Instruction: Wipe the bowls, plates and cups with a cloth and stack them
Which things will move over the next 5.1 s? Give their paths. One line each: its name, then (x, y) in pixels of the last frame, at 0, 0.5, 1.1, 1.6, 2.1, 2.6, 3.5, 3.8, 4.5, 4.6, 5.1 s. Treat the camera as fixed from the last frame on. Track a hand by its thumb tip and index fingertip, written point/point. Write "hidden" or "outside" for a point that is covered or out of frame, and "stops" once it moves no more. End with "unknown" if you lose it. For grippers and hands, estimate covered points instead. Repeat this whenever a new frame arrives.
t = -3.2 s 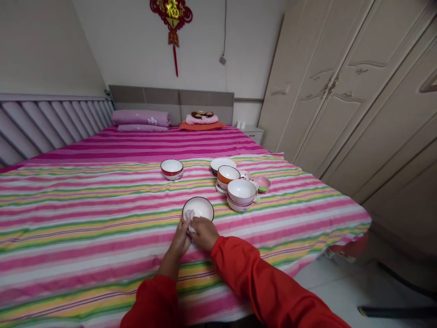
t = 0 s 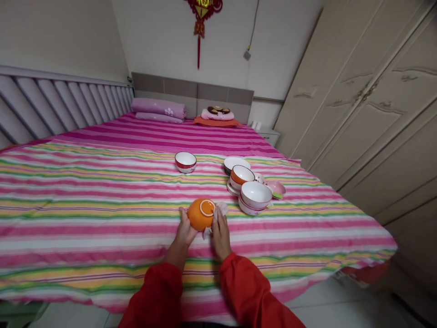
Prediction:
pale wiping cloth: (218, 215) (190, 208) (187, 212) (195, 203) (201, 195) (209, 207) (207, 204) (196, 201) (220, 223) (220, 220) (195, 212)
left hand: (182, 207)/(200, 201) (191, 209)/(199, 204) (189, 211)/(200, 209) (185, 208)/(201, 203) (188, 207)/(201, 202) unknown
right hand: (216, 219)/(215, 206) (187, 222)/(182, 212) (186, 227)/(180, 217) unknown

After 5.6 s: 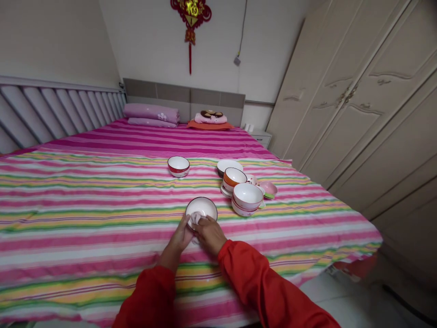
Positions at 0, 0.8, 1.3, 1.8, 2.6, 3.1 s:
pale wiping cloth: (195, 220) (203, 215) (215, 215) (214, 215) (213, 215) (215, 218)
orange bowl with white inside: (201, 212) (199, 214) (191, 213) (193, 210) (236, 166) (237, 171)
left hand: (191, 213)/(196, 210) (190, 213)/(195, 206) (183, 215)/(182, 205) (190, 213)/(184, 203) (228, 164)/(225, 163) (232, 169)/(230, 169)
right hand: (194, 235)/(190, 225) (201, 227)/(199, 225) (222, 227)/(214, 218) (222, 229)/(213, 221) (218, 226)/(212, 216) (215, 223)/(212, 219)

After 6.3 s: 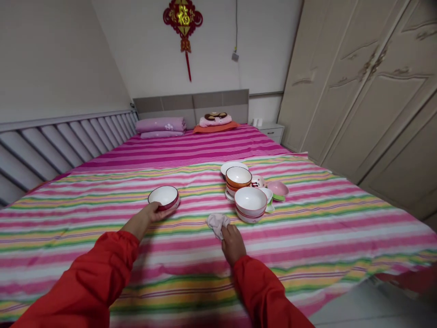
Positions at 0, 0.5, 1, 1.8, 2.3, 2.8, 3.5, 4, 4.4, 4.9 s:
pale wiping cloth: (218, 224) (218, 224) (220, 226) (198, 227) (195, 227) (195, 227) (202, 225) stops
red bowl with white inside: (164, 198) (162, 193) (192, 222) (195, 224) (195, 222) (195, 221) (198, 222) stops
left hand: (162, 204)/(160, 198) (160, 206)/(161, 193) (191, 221)/(189, 214) (189, 223)/(191, 222) (189, 224)/(191, 222) (190, 224)/(190, 221) (194, 225)/(193, 218) stops
right hand: (227, 238)/(218, 232) (226, 237)/(219, 229) (219, 232)/(224, 238) (195, 249)/(188, 232) (194, 243)/(184, 229) (194, 243)/(184, 226) (199, 240)/(198, 227) (201, 238)/(196, 227) (201, 241)/(190, 232) (198, 242)/(190, 231)

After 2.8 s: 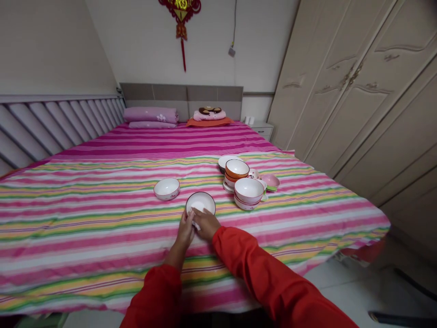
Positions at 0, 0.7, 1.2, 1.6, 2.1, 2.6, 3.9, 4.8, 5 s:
pale wiping cloth: (197, 214) (203, 213) (201, 215) (199, 215) (201, 213) (211, 216) (184, 210) (197, 224) (185, 212)
left hand: (193, 210)/(192, 208) (197, 212)/(194, 206) (197, 211)/(194, 205) (194, 210)/(194, 206) (197, 211)/(194, 207) (181, 208)/(196, 202) (182, 210)/(188, 204) (181, 210)/(195, 206) (184, 211)/(193, 206)
right hand: (196, 228)/(186, 214) (200, 226)/(198, 215) (203, 224)/(197, 214) (202, 227)/(192, 219) (200, 227)/(192, 218) (204, 201)/(201, 203) (178, 221)/(177, 219) (195, 240)/(187, 225) (183, 225)/(175, 216)

